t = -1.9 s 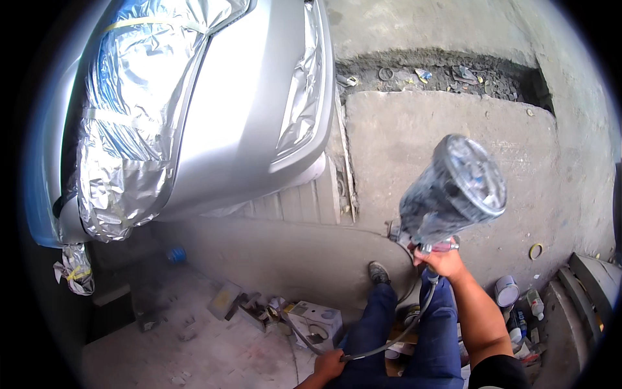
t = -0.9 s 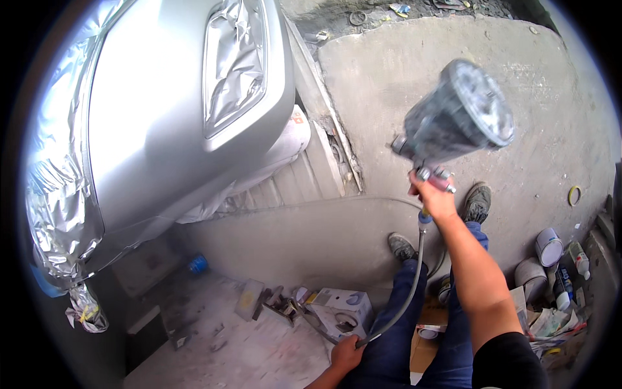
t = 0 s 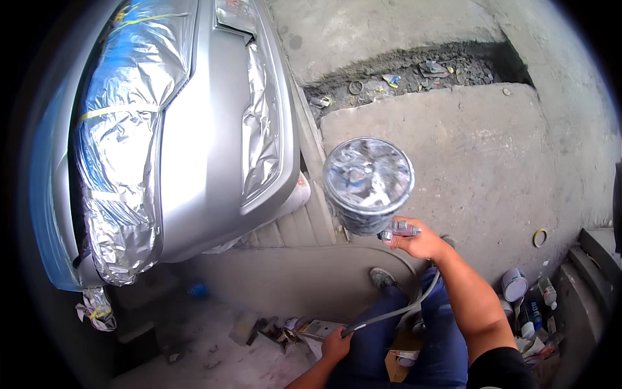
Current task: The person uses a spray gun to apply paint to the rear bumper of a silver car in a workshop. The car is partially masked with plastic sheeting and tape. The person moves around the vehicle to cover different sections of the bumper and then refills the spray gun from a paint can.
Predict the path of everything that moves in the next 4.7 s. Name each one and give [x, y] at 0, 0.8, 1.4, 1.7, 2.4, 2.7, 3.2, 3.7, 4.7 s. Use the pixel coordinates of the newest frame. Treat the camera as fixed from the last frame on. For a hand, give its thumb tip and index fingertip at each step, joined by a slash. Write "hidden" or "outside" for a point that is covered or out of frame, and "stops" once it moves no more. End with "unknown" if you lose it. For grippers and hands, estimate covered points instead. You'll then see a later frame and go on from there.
paint spray gun with cup: [371, 194] [361, 95] [357, 13] [364, 85] [381, 136] [391, 31] [391, 28] outside outside
grey air hose: [384, 317] [412, 248] [449, 127] [505, 142] [508, 195] [530, 155] [538, 123] [545, 80] hidden
left hand: [353, 332]/[346, 331] [380, 290]/[372, 292] [451, 214]/[447, 231] [510, 211]/[502, 232] [503, 237]/[489, 250] [520, 224]/[503, 230] [526, 200]/[513, 204] [546, 189]/[534, 195] [540, 37]/[546, 56]
right hand: [385, 240]/[385, 234] [384, 132]/[385, 128] [366, 41]/[376, 44] [387, 97]/[386, 101] [407, 156]/[402, 154] [397, 67]/[401, 76] [398, 56]/[399, 64] outside outside

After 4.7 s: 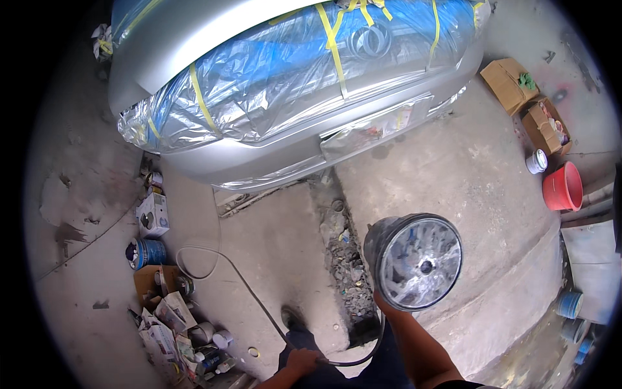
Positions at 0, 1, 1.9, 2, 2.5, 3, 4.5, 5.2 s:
paint spray gun with cup: [410, 261] [496, 200] [495, 149] [485, 138] [530, 151] [560, 143] [541, 130] [565, 108]
grey air hose: [345, 364] [346, 375] [412, 341] [415, 336] [408, 286] [427, 252] [499, 205] [512, 177]
left hand: [323, 361]/[314, 360] [323, 360]/[312, 363] [335, 357]/[334, 366] [342, 357]/[339, 365] [345, 342]/[345, 352] [357, 320]/[350, 330] [470, 284]/[462, 298] [471, 243]/[461, 257]
right hand: [373, 277]/[377, 264] [449, 241]/[444, 237] [483, 199]/[472, 201] [481, 193]/[471, 198] [503, 178]/[497, 187] [535, 156]/[528, 164] [529, 140]/[526, 146] [554, 118]/[550, 124]

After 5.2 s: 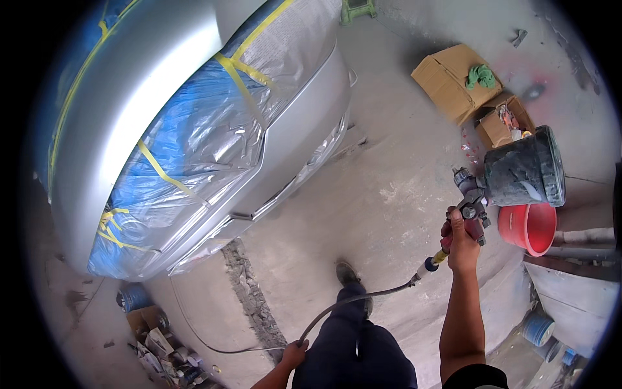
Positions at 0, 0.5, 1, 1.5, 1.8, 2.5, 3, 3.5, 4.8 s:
paint spray gun with cup: [501, 180] [480, 162] [455, 120] [482, 57] [448, 28] [403, 15] [431, 62] [413, 53] [406, 109]
grey air hose: [340, 303] [350, 288] [409, 272] [463, 218] [454, 178] [472, 131] [487, 148] [477, 151] [477, 201]
left hand: [308, 341]/[303, 347] [312, 324]/[307, 333] [353, 325]/[345, 330] [415, 300]/[407, 303] [422, 256]/[413, 263] [470, 221]/[467, 235] [494, 220]/[492, 233] [486, 214]/[486, 226] [491, 239]/[489, 251]
right hand: [454, 212]/[448, 218] [433, 212]/[432, 217] [462, 172]/[452, 166] [488, 96]/[489, 101] [464, 65]/[465, 71] [420, 35]/[422, 42] [449, 79]/[447, 81] [418, 71]/[419, 76] [409, 131]/[409, 135]

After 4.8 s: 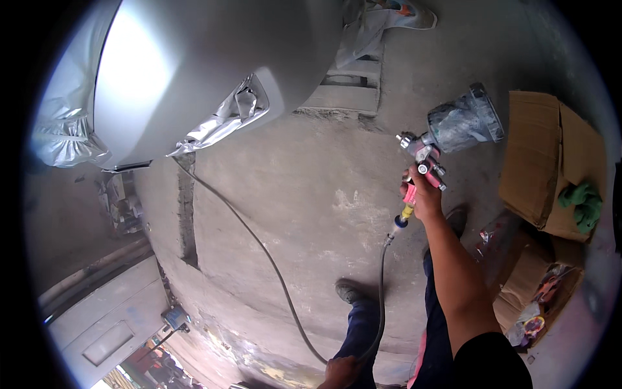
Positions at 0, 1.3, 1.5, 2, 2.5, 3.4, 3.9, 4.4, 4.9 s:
paint spray gun with cup: [445, 132] [489, 227] [354, 264] [384, 203] [324, 222] [205, 223] [149, 223] [190, 194] [148, 199]
grey air hose: [375, 342] [285, 338] [292, 334] [279, 331] [278, 330] [243, 335] [210, 335] [210, 327] [187, 308]
left hand: [365, 364]/[353, 366] [337, 359]/[339, 361] [351, 370]/[358, 366] [340, 353]/[340, 349] [323, 344]/[325, 342] [276, 342]/[274, 336] [256, 338]/[254, 331] [238, 326]/[239, 325] [203, 294]/[204, 292]
right hand: [413, 169]/[412, 172] [415, 233]/[425, 224] [349, 269]/[353, 252] [349, 237]/[363, 223] [318, 242]/[319, 227] [221, 247]/[216, 234] [168, 238]/[160, 225] [208, 223]/[201, 210] [164, 209]/[157, 201]

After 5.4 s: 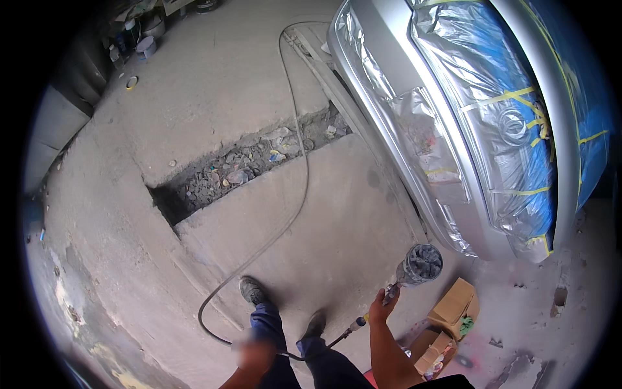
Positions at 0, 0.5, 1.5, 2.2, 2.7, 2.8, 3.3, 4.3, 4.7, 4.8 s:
paint spray gun with cup: [413, 269] [425, 336] outside outside outside outside outside hidden hidden hidden
grey air hose: [201, 321] [175, 365] hidden outside outside outside outside [144, 247] [212, 60] [199, 44]
left hand: [271, 351]/[266, 347] [194, 370]/[192, 368] outside outside outside outside outside unknown
right hand: [382, 290]/[398, 285] [382, 356]/[392, 343] outside outside outside outside outside [279, 289]/[280, 286] [284, 157]/[281, 156] [261, 171]/[260, 170]

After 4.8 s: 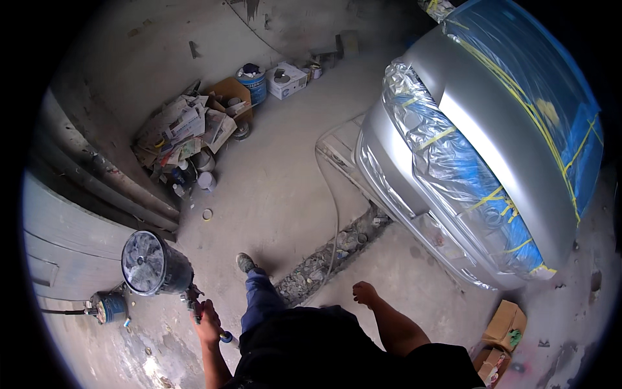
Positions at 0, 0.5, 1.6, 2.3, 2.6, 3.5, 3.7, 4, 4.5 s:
paint spray gun with cup: [165, 270] [165, 135] [268, 17] outside outside outside outside outside [404, 4]
grey air hose: [328, 270] [320, 171] [349, 84] [342, 77] [331, 69] [359, 42] [362, 46] [363, 39] [361, 24]
left hand: [209, 300]/[208, 313] [184, 169]/[178, 180] [270, 35]/[270, 35] [330, 11]/[333, 12] [352, 9]/[355, 10] [364, 5]/[366, 6] [369, 6]/[370, 7] [383, 10]/[385, 11] [397, 11]/[400, 12]
right hand: [354, 290]/[353, 288] [319, 255]/[320, 252] [317, 175]/[316, 177] [330, 100]/[329, 103] [316, 98]/[316, 101] [347, 80]/[348, 83] [371, 68]/[369, 72] [363, 77]/[360, 79] [363, 61]/[363, 63]

